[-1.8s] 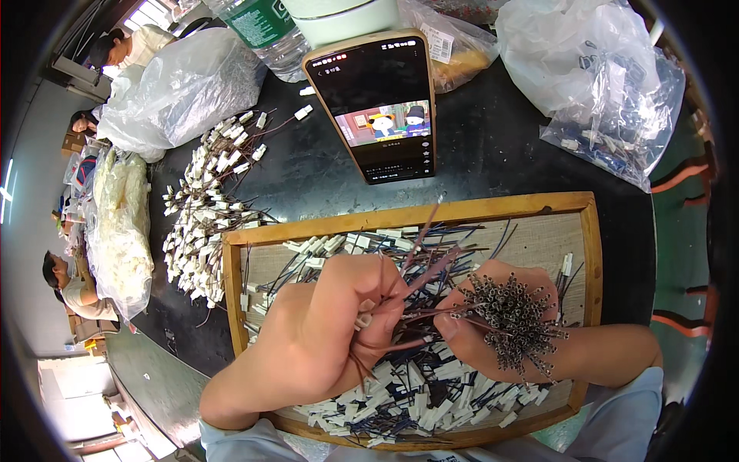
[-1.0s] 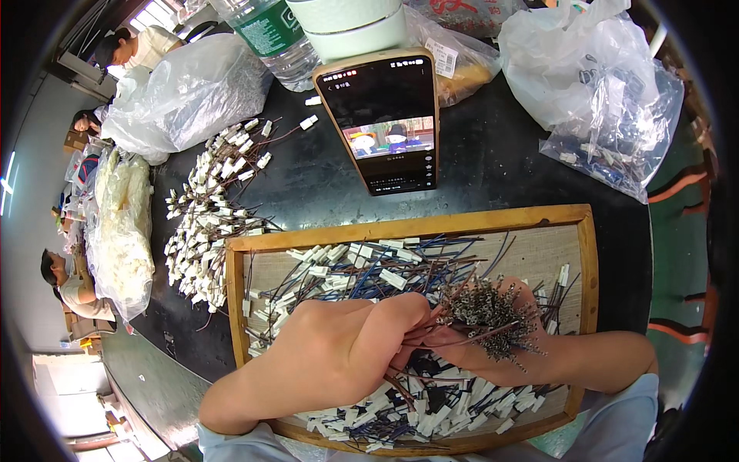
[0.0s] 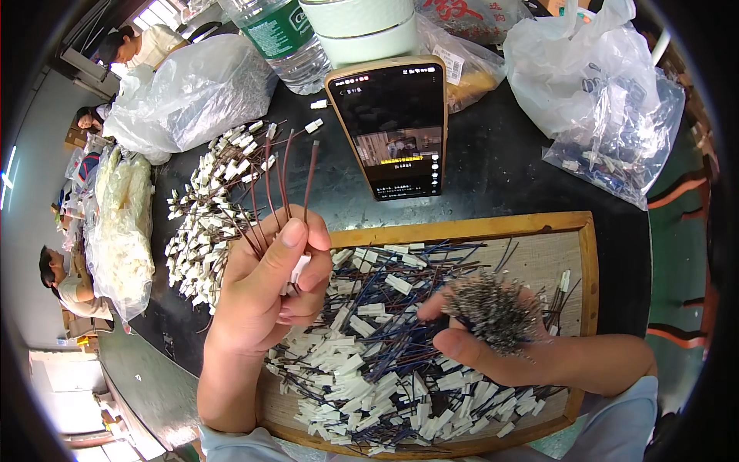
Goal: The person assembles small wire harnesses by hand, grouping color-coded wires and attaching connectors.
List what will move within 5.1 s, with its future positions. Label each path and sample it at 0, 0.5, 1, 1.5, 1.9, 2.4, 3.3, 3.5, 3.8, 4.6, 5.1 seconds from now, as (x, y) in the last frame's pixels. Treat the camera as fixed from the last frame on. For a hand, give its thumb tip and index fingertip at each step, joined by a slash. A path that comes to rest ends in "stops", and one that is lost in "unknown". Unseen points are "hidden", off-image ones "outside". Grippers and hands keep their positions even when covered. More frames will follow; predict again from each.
bundle of blue wires with metal terminals: (492, 312) (500, 309) (504, 329) (503, 333) (502, 309) (511, 304) (497, 323) (496, 324) (513, 337) (514, 334) (511, 306)
bunch of brown wires with white connectors: (289, 248) (344, 253) (363, 291) (370, 310) (405, 344) (323, 302) (341, 269) (369, 297) (394, 333) (425, 342) (375, 335)
left hand: (289, 219)/(325, 241) (348, 242)/(367, 269) (396, 299)/(382, 280) (401, 314)/(384, 288) (416, 330)/(417, 317) (359, 298)/(344, 281) (374, 282)/(383, 258) (392, 301)/(415, 262) (398, 318)/(430, 265) (390, 344)/(437, 280) (348, 316)/(380, 254)
right hand: (432, 335)/(432, 319) (441, 335)/(445, 317) (442, 342)/(440, 319) (441, 358)/(437, 339) (434, 358)/(425, 347) (446, 316)/(449, 304) (438, 334)/(445, 313) (435, 343)/(441, 311) (443, 357)/(447, 316) (438, 359)/(441, 331) (444, 330)/(443, 304)

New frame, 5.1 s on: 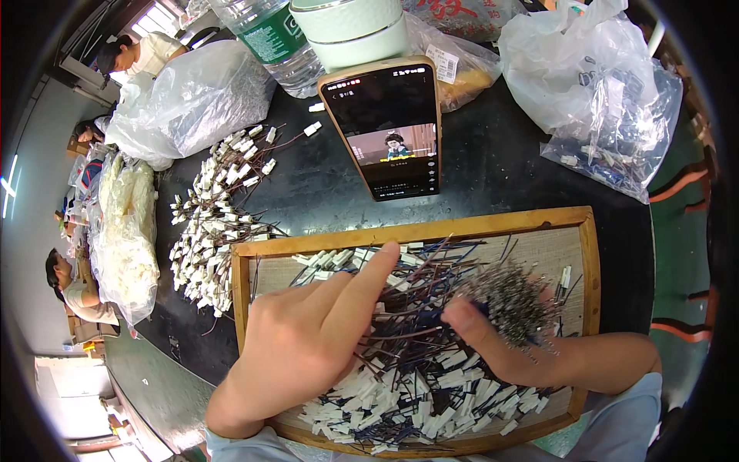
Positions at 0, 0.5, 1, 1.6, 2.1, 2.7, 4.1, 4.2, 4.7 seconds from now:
bundle of blue wires with metal terminals: (510, 304) (491, 314) (505, 312) (506, 312) (509, 298) (496, 305) (527, 288) (511, 310) (484, 301)
bunch of brown wires with white connectors: (375, 335) (298, 250) (309, 272) (372, 349) (384, 369) (397, 368) (303, 244) (296, 246) (294, 260)
left hand: (349, 316)/(379, 255) (305, 233)/(350, 229) (344, 264)/(370, 262) (398, 312)/(419, 258) (389, 318)/(422, 270) (384, 327)/(433, 274) (312, 226)/(344, 235) (309, 218)/(330, 251) (302, 215)/(328, 221)
right hand: (444, 330)/(443, 303) (440, 336)/(446, 311) (443, 331)/(447, 312) (447, 323)/(451, 302) (444, 330)/(439, 322) (437, 336)/(431, 322) (454, 315)/(454, 302) (443, 344)/(441, 322) (438, 328)/(437, 310)

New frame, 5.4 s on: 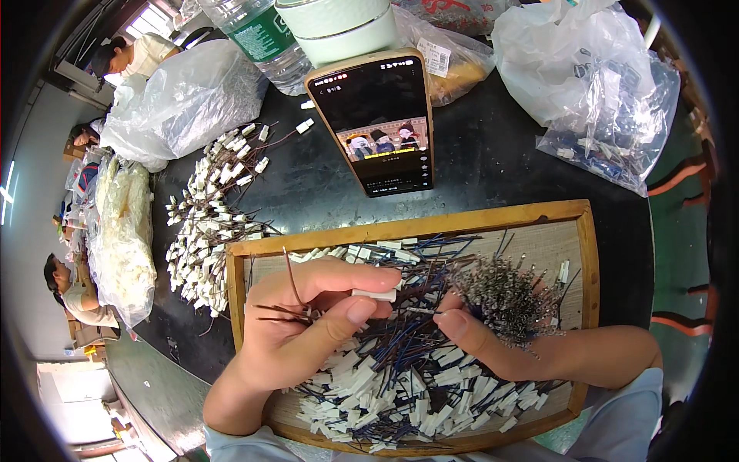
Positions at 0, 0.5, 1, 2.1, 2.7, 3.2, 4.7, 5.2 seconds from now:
bundle of blue wires with metal terminals: (505, 299) (504, 300) (492, 319) (490, 294) (489, 291) (495, 273) (504, 314) (493, 341)
bunch of brown wires with white connectors: (309, 312) (315, 322) (341, 352) (292, 244) (288, 245) (273, 254) (378, 322) (409, 342)
left hand: (364, 307)/(387, 278) (374, 316)/(394, 286) (398, 338)/(417, 316) (263, 206)/(284, 218) (259, 202)/(289, 228) (238, 214)/(274, 233) (397, 325)/(411, 268) (384, 334)/(428, 269)
right hand: (435, 337)/(437, 323) (435, 333)/(439, 313) (432, 344)/(431, 326) (430, 325)/(432, 318) (433, 324)/(434, 316) (442, 299)/(443, 283) (440, 335)/(436, 304) (440, 362)/(438, 328)

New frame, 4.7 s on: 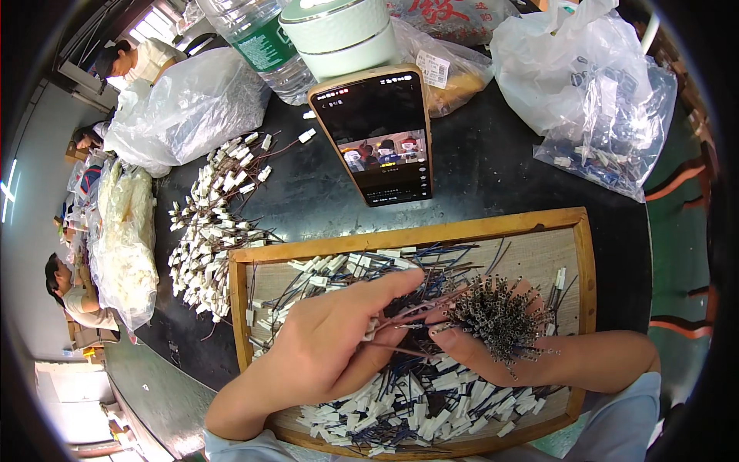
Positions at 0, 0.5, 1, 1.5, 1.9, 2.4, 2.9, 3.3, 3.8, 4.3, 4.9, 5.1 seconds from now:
bundle of blue wires with metal terminals: (499, 318) (488, 344) (473, 351) (497, 300) (493, 302) (496, 326) (502, 340) (480, 363) (506, 317) (494, 307) (503, 317) (499, 324)
bunch of brown wires with white connectors: (376, 326) (406, 345) (425, 357) (369, 327) (301, 249) (313, 265) (343, 329) (370, 341) (308, 267) (304, 222) (393, 313) (407, 328)
left hand: (395, 328)/(408, 273) (383, 338)/(425, 275) (396, 355)/(435, 292) (336, 330)/(367, 262) (307, 260)/(313, 234) (332, 271)/(374, 255) (371, 329)/(382, 282) (399, 350)/(401, 298) (327, 266)/(347, 275) (299, 229)/(312, 196) (387, 326)/(404, 295) (398, 334)/(410, 305)
right hand: (436, 338)/(432, 309) (436, 365)/(435, 332) (434, 375)/(424, 339) (440, 318)/(437, 296) (430, 333)/(428, 311) (436, 343)/(437, 314) (440, 361)/(441, 328) (435, 378)/(428, 343) (438, 328)/(442, 308) (436, 326)/(438, 301) (437, 345)/(433, 317) (438, 349)/(430, 325)

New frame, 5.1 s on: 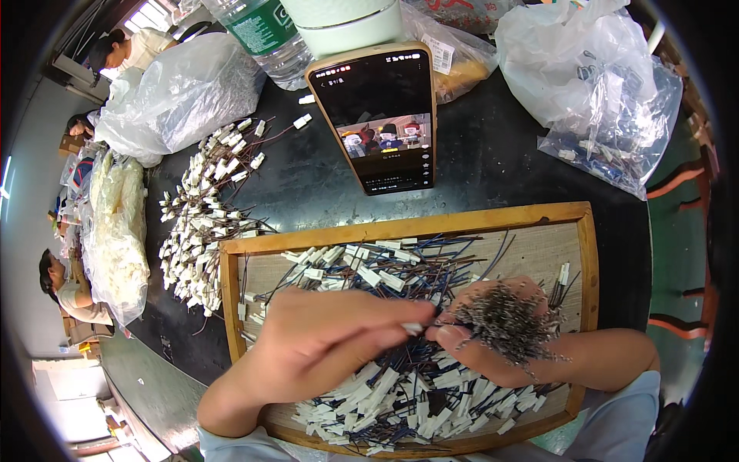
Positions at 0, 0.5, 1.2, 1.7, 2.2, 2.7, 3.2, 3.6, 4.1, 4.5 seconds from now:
bundle of blue wires with metal terminals: (506, 323) (525, 277) (493, 296) (539, 263) (511, 316) (507, 310) (495, 321) (510, 313) (507, 312) (515, 291)
bunch of brown wires with white connectors: (411, 328) (367, 281) hidden hidden hidden hidden hidden hidden hidden hidden
white connector with brown wire: (301, 121) (301, 121) (301, 121) (301, 121) (301, 121) (301, 121) (301, 121) (301, 121) (301, 121) (265, 90)
left hand: (402, 334)/(415, 304) (352, 289)/(366, 261) (411, 339)/(410, 322) (388, 295)/(389, 274) (361, 270)/(373, 235) (391, 307)/(408, 283) (407, 327)/(418, 313) (408, 335)/(416, 301) (286, 142)/(283, 128) (277, 93)/(283, 84)
right hand: (441, 349)/(433, 324) (450, 305)/(450, 293) (430, 332)/(430, 314) (470, 283)/(461, 281) (450, 324)/(452, 296) (449, 314)/(452, 288) (443, 330)/(445, 297) (449, 328)/(445, 324) (438, 333)/(461, 323) (449, 308)/(477, 325)

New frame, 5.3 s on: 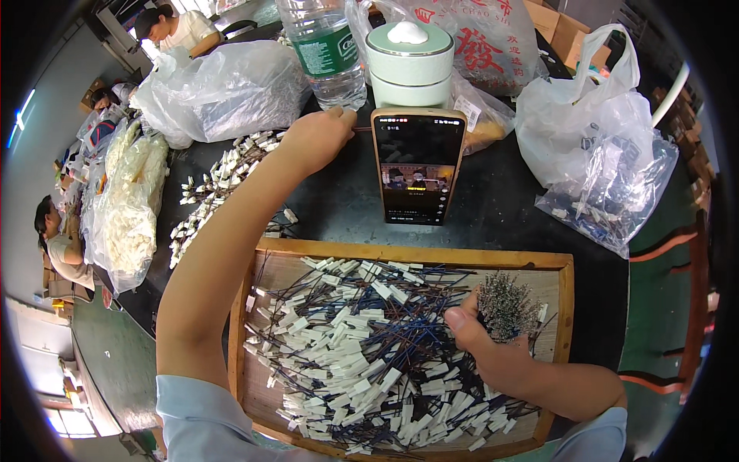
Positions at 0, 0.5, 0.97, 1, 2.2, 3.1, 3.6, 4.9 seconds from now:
bundle of blue wires with metal terminals: (506, 307) (503, 301) (498, 299) (498, 299) (494, 297) stops
handful of brown wires with white connectors: hidden hidden hidden hidden (284, 144) (308, 191) (307, 183) (310, 191)
left hand: (344, 133)/(343, 125) (287, 189)/(268, 196) (279, 206)/(276, 218) (278, 202)/(278, 215) (278, 147)/(276, 141) (294, 196)/(297, 185) (310, 197)/(309, 186) (305, 203)/(305, 188)

